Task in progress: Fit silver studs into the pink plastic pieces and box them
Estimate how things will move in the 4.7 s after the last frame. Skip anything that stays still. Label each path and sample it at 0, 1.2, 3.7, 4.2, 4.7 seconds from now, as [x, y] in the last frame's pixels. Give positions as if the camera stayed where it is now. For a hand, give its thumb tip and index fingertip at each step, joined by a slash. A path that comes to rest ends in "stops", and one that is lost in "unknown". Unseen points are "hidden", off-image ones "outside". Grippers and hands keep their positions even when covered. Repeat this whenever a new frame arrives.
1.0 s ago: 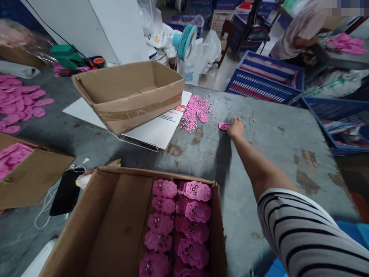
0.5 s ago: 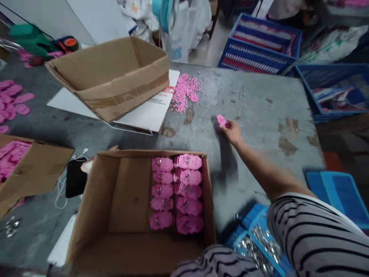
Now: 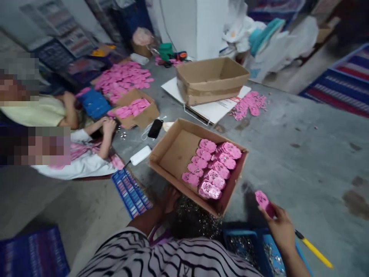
pink plastic piece: [264, 202] [272, 234] [263, 160] [255, 157] [247, 154]
yellowish fruit wedge: [168, 125] hidden [157, 171] [152, 178] [150, 180]
right hand: [259, 204]/[264, 205] [269, 243]/[273, 230] [257, 165]/[259, 165] unknown

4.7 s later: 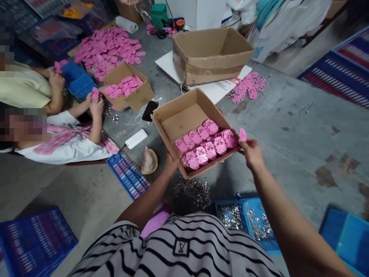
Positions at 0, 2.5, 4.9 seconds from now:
pink plastic piece: [243, 135] [231, 160] hidden
cardboard box with rows of pink pieces: [195, 132] [188, 126] [188, 126]
small empty blue tray: [347, 240] [347, 240] [269, 147]
left hand: [179, 158]/[174, 147] [159, 122]/[157, 103] [222, 208]/[222, 205]
right hand: [237, 138]/[241, 140] [232, 171]/[242, 164] [228, 157]/[227, 151]

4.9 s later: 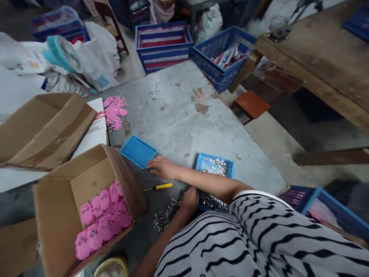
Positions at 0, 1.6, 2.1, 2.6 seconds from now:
right hand: [150, 171]/[146, 169] [328, 271]/[321, 269] unknown

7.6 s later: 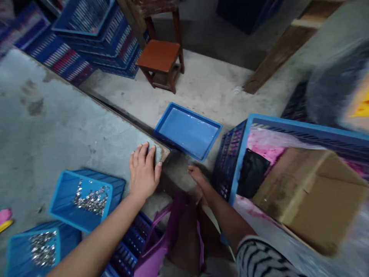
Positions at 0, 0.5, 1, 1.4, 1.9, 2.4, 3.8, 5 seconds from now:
small empty cardboard box: [311, 196] [329, 208] [360, 205] [239, 75] [179, 127] stops
black handbag: [252, 173] [252, 173] [252, 173] [252, 173] [255, 173] [253, 176] outside outside
clear plastic bag of pink pieces: [280, 165] [280, 165] [280, 165] [280, 165] [280, 165] [280, 165] [280, 165] [340, 225]

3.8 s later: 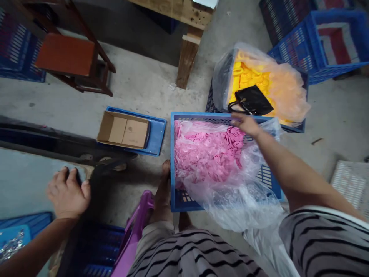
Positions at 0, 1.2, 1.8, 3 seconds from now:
clear plastic bag of pink pieces: [222, 165] [222, 165] [226, 173] [212, 171]
left hand: [88, 179]/[74, 163] [88, 180]/[70, 165] [197, 198]/[198, 190] [185, 213]/[192, 198]
right hand: [234, 123]/[231, 121] [202, 174]/[204, 175] [201, 204]/[201, 205] [205, 131]/[203, 131]

